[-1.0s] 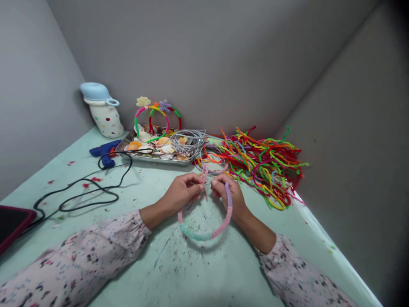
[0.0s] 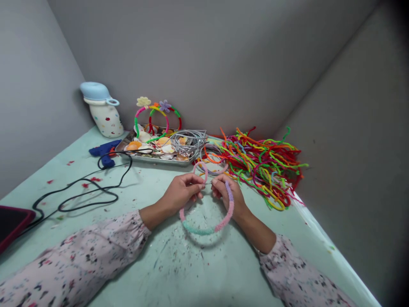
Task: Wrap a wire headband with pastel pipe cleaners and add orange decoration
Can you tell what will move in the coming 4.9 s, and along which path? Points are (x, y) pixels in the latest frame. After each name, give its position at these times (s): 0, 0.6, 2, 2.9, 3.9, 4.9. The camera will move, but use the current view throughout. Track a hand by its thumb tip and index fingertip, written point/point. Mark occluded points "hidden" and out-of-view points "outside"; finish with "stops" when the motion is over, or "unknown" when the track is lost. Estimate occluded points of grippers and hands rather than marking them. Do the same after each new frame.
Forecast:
pastel-wrapped wire headband: (201, 232) (207, 235) (207, 238) (201, 231) (206, 241) (204, 234)
light pink pipe cleaner: (200, 164) (200, 165) (239, 221) (212, 215) (216, 225) (211, 222)
left hand: (207, 187)/(205, 185) (207, 185)/(205, 186) (209, 185)/(204, 194) (207, 186)/(204, 195) (203, 187)/(201, 192) (203, 183)/(201, 185)
right hand: (214, 179)/(214, 187) (214, 180)/(214, 187) (212, 182)/(212, 187) (210, 182)/(212, 187) (210, 182)/(212, 188) (206, 185)/(203, 185)

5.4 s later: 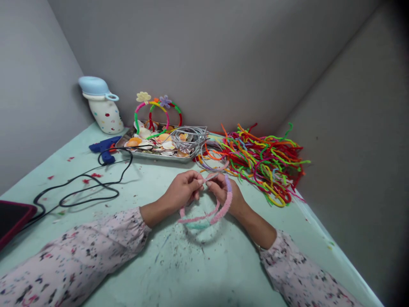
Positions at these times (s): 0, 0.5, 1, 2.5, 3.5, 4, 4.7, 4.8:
pastel-wrapped wire headband: (199, 225) (189, 196) (184, 183) (204, 241) (203, 241) (205, 241) (205, 238) (205, 235)
light pink pipe cleaner: (208, 215) (214, 221) (214, 222) (213, 201) (211, 173) stops
right hand: (208, 183)/(204, 183) (208, 182)/(206, 183) (208, 182)/(205, 181) (209, 183)/(207, 183) (208, 184)/(209, 184) (211, 182)/(210, 185) (213, 180)/(212, 183) (214, 178)/(213, 182)

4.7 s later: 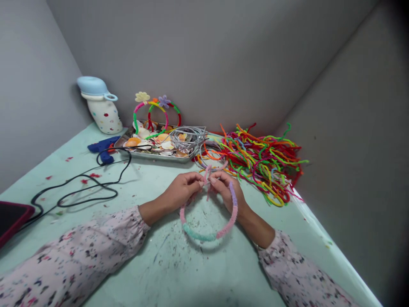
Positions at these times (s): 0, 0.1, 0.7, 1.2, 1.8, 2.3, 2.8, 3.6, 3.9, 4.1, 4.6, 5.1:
pastel-wrapped wire headband: (203, 237) (204, 235) (203, 233) (198, 231) (198, 232) (202, 239) (208, 241) (203, 236) (204, 237) (203, 236) (199, 223) (212, 233)
light pink pipe cleaner: (208, 172) (208, 172) (207, 173) (206, 171) (202, 166) (199, 167) (197, 166) (197, 164) (196, 165) (194, 170) (193, 169) (229, 180)

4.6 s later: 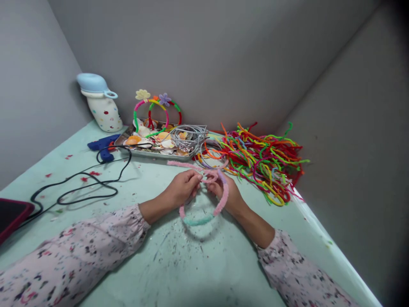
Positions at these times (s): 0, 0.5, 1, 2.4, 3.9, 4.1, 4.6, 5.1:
pastel-wrapped wire headband: (199, 222) (213, 232) (210, 232) (196, 225) (192, 228) (191, 230) (185, 215) (178, 193)
light pink pipe cleaner: (193, 167) (230, 178) (232, 180) (224, 182) (241, 180) (239, 181) (241, 183) (243, 188)
left hand: (203, 176)/(200, 187) (206, 180)/(205, 184) (205, 180)/(204, 183) (206, 180)/(205, 185) (208, 180)/(207, 184) (207, 182)/(207, 186) (211, 185)/(209, 190) (212, 191)/(211, 196)
right hand: (207, 183)/(205, 179) (209, 179)/(209, 183) (207, 180)/(207, 185) (208, 180)/(210, 183) (211, 179)/(207, 181) (210, 181)/(208, 183) (211, 181)/(209, 186) (211, 187)/(208, 190)

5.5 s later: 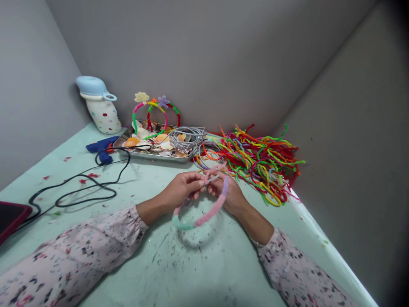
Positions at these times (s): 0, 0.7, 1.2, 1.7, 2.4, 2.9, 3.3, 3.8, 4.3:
pastel-wrapped wire headband: (190, 226) (197, 235) (201, 236) (203, 230) (206, 232) (199, 232) (200, 230) (201, 223) (202, 230)
right hand: (211, 179)/(207, 176) (208, 178)/(207, 181) (208, 179)/(208, 184) (209, 177)/(209, 183) (209, 176)/(210, 183) (207, 179)/(207, 180) (207, 180)/(206, 184) stops

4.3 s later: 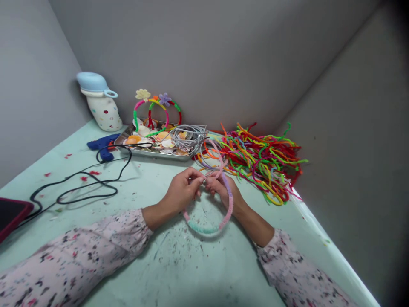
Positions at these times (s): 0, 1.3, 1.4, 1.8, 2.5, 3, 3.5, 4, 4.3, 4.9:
pastel-wrapped wire headband: (204, 230) (204, 234) (204, 234) (208, 235) (204, 234) (204, 233) (203, 232) (201, 230) (200, 237) (196, 227)
light pink pipe cleaner: (221, 162) (218, 159) (218, 158) (221, 159) (222, 159) (223, 161) (226, 165) (221, 161) (227, 171) (232, 174)
left hand: (205, 178)/(204, 181) (205, 180)/(204, 182) (205, 180)/(204, 183) (208, 179)/(206, 182) (206, 178)/(203, 183) (207, 180)/(202, 186) (208, 182)/(203, 188) (208, 181)/(203, 187) (210, 185)/(206, 189) (211, 190)/(206, 193)

